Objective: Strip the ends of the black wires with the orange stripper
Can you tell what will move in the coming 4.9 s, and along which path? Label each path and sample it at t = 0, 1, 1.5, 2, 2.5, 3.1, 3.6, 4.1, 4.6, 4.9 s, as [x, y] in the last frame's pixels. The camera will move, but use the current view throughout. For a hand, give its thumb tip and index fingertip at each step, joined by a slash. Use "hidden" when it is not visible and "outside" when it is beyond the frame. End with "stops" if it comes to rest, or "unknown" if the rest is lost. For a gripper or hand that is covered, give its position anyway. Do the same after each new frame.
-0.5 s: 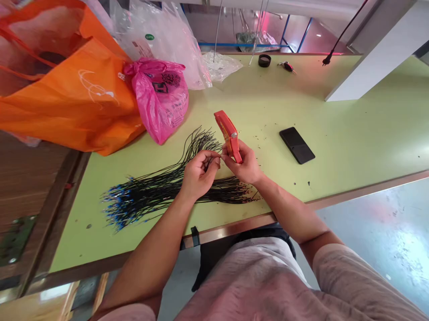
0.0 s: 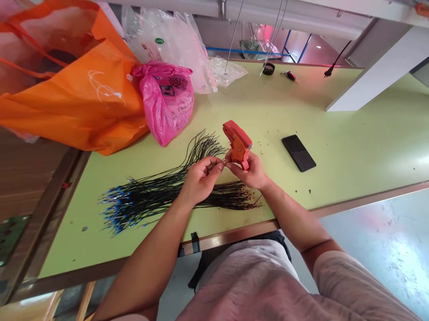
orange wire stripper: [238, 145] [222, 161] [220, 165] [217, 170] [215, 173] [216, 171] [214, 175] stops
left hand: [229, 165]/[222, 168] [221, 161]/[211, 161] [227, 166]/[213, 168] [220, 167]/[212, 165] [217, 166]/[211, 167] [221, 167]/[212, 166] [207, 160]/[205, 167] [205, 159]/[203, 169] [207, 160]/[209, 167] [214, 165]/[212, 164]
right hand: [223, 166]/[229, 162] [233, 169]/[232, 154] [232, 170]/[232, 155] [232, 173]/[230, 156] [230, 174]/[230, 162] [230, 172]/[231, 158] [228, 175]/[228, 159] [229, 177]/[228, 164] [228, 173]/[231, 166] [230, 172]/[230, 158]

